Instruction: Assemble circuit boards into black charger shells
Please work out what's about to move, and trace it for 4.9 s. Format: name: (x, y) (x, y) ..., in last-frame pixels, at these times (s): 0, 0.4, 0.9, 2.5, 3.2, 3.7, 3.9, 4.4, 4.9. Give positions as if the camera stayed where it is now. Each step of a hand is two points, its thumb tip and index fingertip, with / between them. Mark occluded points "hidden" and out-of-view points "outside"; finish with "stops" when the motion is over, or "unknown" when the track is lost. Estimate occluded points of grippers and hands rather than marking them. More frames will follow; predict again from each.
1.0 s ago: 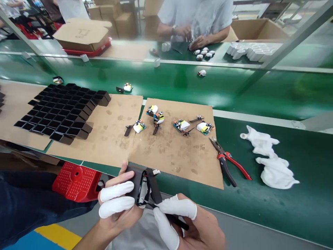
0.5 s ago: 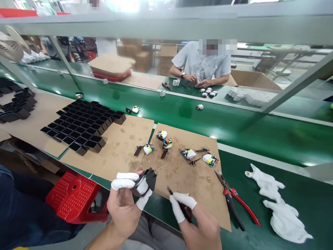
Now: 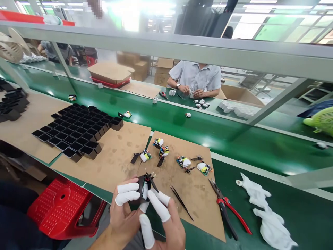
black charger shell with circuit board: (143, 189) (137, 178) hidden (150, 153) (164, 112) (159, 112) (147, 117) stops
circuit board with black plug cover: (145, 156) (145, 156) (145, 156) (145, 156) (145, 156) (145, 156) (145, 156) (145, 158) (197, 164)
left hand: (144, 197)/(136, 197) (138, 187)/(138, 186) (148, 185)/(145, 168) (152, 174)/(161, 173) (148, 135)/(145, 138) (149, 134)/(146, 137) (147, 132)/(146, 132) (140, 132)/(140, 132) (133, 145)/(130, 143)
right hand: (148, 213)/(148, 194) (138, 192)/(143, 175) unknown

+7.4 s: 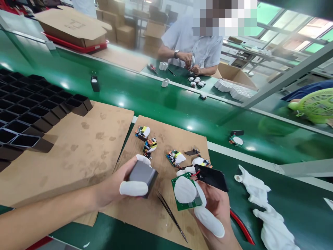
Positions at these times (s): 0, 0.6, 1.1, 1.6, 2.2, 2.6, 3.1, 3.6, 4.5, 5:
circuit board with black plug cover: (186, 192) (193, 208) (182, 208) (172, 204) (167, 201) (168, 200) (166, 197) (180, 203) (166, 200) (165, 199)
black charger shell: (143, 178) (160, 191) (161, 199) (157, 197) (156, 196) (156, 196) (156, 194) (159, 195) (156, 195) (155, 194)
left hand: (147, 190)/(148, 169) (161, 213)/(163, 177) (165, 219)/(169, 183) (163, 217)/(168, 182) (164, 216)/(167, 184) (165, 217)/(167, 184) (166, 216)/(167, 182) (164, 212)/(164, 181) (162, 213)/(165, 183) (164, 214)/(166, 182)
right hand: (194, 206)/(186, 168) (189, 236)/(191, 183) (176, 235)/(183, 187) (166, 235)/(180, 190) (160, 227)/(171, 187) (163, 222)/(173, 188) (160, 220)/(170, 185) (174, 224)/(186, 186) (166, 218)/(174, 186) (166, 215)/(171, 187)

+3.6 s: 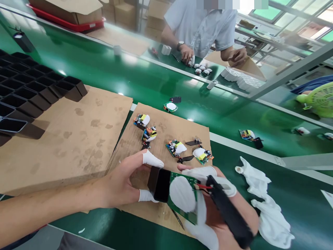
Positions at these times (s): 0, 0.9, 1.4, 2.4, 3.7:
circuit board with black plug cover: (183, 196) (166, 191) (165, 190) (162, 187) (162, 178)
black charger shell: (159, 185) (155, 185) (154, 184) (156, 185) (159, 176)
circuit board with black plug cover: (247, 135) (247, 135) (247, 135) (247, 135) (180, 106)
right hand: (174, 216)/(189, 177) (165, 208)/(176, 177) (166, 205)/(172, 178) (152, 203)/(164, 166) (182, 118)/(183, 116)

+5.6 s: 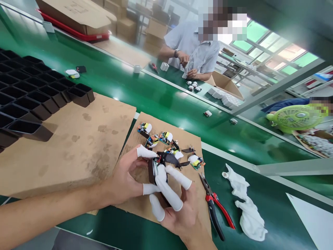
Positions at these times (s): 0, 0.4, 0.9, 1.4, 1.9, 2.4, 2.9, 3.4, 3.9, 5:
black tweezers: hidden hidden hidden hidden (163, 190) (192, 191) (190, 193) (186, 189) (173, 183) (179, 185)
black charger shell: (156, 172) (163, 164) (162, 166) (160, 167) (153, 158) (150, 162) (151, 167) (152, 166) (150, 163) (147, 161)
left hand: (160, 186)/(155, 160) (160, 176)/(150, 157) (161, 169)/(158, 157) (161, 176)/(155, 153) (157, 164)/(147, 145) (155, 168)/(143, 150) (154, 174)/(145, 155) (154, 173)/(149, 156) (151, 166)/(147, 151) (148, 165)/(145, 150)
right hand: (150, 193)/(155, 174) (159, 178)/(176, 156) (152, 180)/(158, 161) (156, 184)/(156, 163) (166, 191)/(169, 200) (180, 179)/(174, 182) (179, 180)/(172, 185) (177, 179)/(169, 183) (162, 170)/(159, 173) (166, 174)/(161, 183)

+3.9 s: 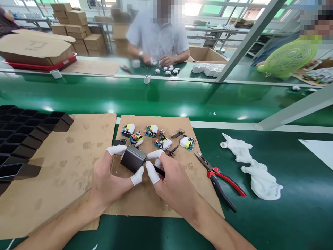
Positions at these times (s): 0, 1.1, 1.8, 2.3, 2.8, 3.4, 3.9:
black tweezers: (159, 171) (162, 171) (166, 175) (163, 174) (159, 176) (159, 177) (164, 171)
right hand: (149, 163)/(147, 166) (153, 165)/(150, 175) (156, 169)/(155, 183) (154, 168)/(153, 181) (149, 167)/(145, 176) (147, 168)/(141, 175) (154, 165)/(150, 171)

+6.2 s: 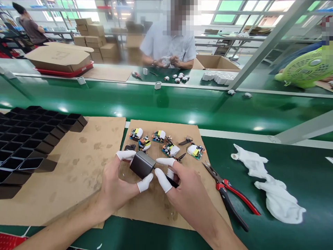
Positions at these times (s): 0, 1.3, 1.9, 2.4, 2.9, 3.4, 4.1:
black tweezers: (171, 181) (167, 182) (166, 182) (166, 182) (173, 177) (165, 172) (169, 186)
black charger shell: (142, 165) (139, 166) (139, 164) (138, 163) (136, 156) (135, 155) (137, 170)
left hand: (146, 171)/(136, 156) (142, 170)/(131, 156) (141, 168)/(131, 154) (141, 169)/(130, 155) (139, 160)/(129, 147) (136, 157)/(130, 147) (137, 178)/(136, 163)
right hand: (158, 170)/(153, 168) (149, 173)/(142, 171) (151, 173)/(142, 171) (150, 174)/(141, 171) (161, 165)/(158, 172) (165, 167)/(165, 177) (151, 180)/(147, 167)

